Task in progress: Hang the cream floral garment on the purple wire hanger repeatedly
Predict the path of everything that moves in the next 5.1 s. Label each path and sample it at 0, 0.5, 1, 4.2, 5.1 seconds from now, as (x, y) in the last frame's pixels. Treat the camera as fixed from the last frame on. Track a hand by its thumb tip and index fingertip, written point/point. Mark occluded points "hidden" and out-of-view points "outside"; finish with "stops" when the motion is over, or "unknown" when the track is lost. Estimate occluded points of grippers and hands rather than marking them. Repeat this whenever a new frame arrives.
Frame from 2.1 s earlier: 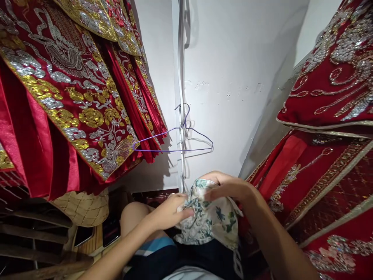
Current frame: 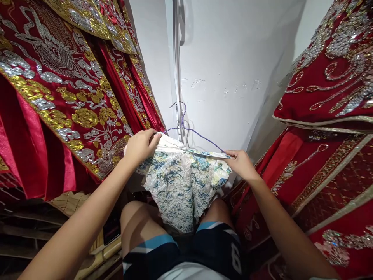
cream floral garment: (182, 183) (191, 183) (184, 179) (177, 172) (178, 176)
left hand: (160, 136)/(157, 137) (161, 135)/(160, 143) (148, 144)/(148, 147) (166, 196)/(175, 193) (179, 174)/(185, 179)

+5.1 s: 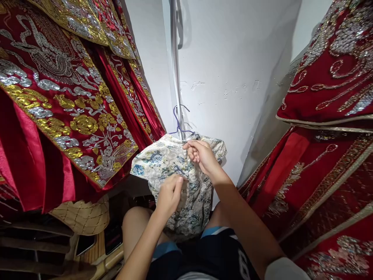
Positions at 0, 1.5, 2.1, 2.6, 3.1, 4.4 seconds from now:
cream floral garment: (181, 180) (204, 201) (190, 199) (179, 191) (186, 194) (190, 183)
left hand: (182, 179)/(188, 184) (202, 192)/(207, 198) (171, 195)/(160, 205) (146, 159)/(146, 159) (151, 160)/(151, 165) (152, 147)/(152, 153)
right hand: (188, 139)/(185, 148) (204, 177)/(191, 191) (202, 161)/(193, 152) (205, 159)/(210, 162) (209, 158)/(214, 162) (237, 142)/(228, 147)

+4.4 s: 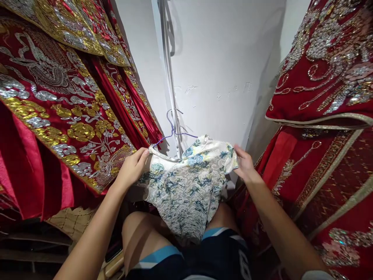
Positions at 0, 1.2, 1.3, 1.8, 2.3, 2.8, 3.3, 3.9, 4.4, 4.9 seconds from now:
cream floral garment: (186, 185) (183, 189) (187, 185) (176, 190) (176, 187) (176, 182) (182, 180) (184, 184) (183, 176) (192, 175)
purple wire hanger: (176, 140) (190, 142) (189, 133) (174, 142) (178, 143) stops
left hand: (149, 151)/(149, 157) (160, 165)/(171, 172) (141, 169)/(163, 173) (159, 196)/(156, 191) (176, 199)/(171, 190) (172, 199)/(153, 192) (193, 196)/(194, 202) (181, 149)/(183, 144) (147, 139)/(151, 143) (151, 174)/(152, 179)
right hand: (230, 143)/(223, 148) (236, 154)/(233, 156) (232, 146)/(230, 148) (227, 161)/(221, 166) (199, 183)/(199, 191) (186, 190)/(184, 200) (187, 157)/(186, 164) (185, 146)/(184, 154) (186, 163)/(186, 171) (187, 184)/(187, 194)

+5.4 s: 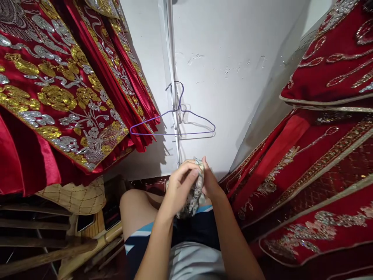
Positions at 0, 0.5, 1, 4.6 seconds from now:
cream floral garment: (195, 191) (192, 189) (174, 181) (168, 169)
left hand: (196, 170)/(200, 176) (182, 185)/(185, 190) (152, 171)/(142, 178) unknown
right hand: (199, 157)/(190, 171) (195, 158)/(193, 157) (191, 138)/(193, 142) (183, 179)/(186, 187)

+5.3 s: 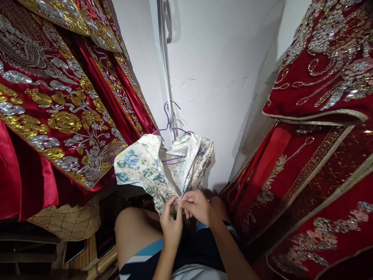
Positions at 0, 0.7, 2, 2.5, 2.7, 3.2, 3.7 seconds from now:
cream floral garment: (166, 173) (172, 179) (181, 171) (188, 194) (192, 211) (177, 200) (172, 191)
left hand: (178, 205)/(176, 198) (186, 205)/(188, 206) (137, 182)/(137, 180) (179, 179)/(183, 186) (197, 189)/(201, 181) (160, 204)/(152, 213) (127, 177)/(132, 176)
right hand: (177, 203)/(181, 210) (173, 157)/(173, 161) (183, 185)/(185, 192) (194, 178)/(190, 191) (199, 176)/(185, 192) (190, 160)/(191, 157) (191, 155)/(195, 159)

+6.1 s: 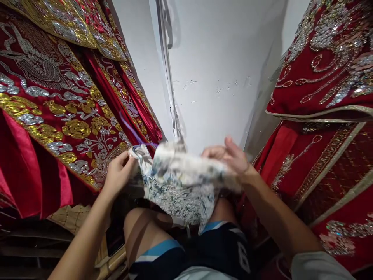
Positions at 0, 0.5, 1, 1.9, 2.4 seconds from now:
cream floral garment: (181, 183) (134, 218) (186, 173) (178, 181) (175, 182)
purple wire hanger: (146, 142) (135, 175) (194, 122) (174, 138) (178, 141)
right hand: (222, 137)/(197, 150) (191, 154)/(186, 155) (234, 135)/(232, 142) (222, 140)/(221, 146) (195, 186)/(195, 196)

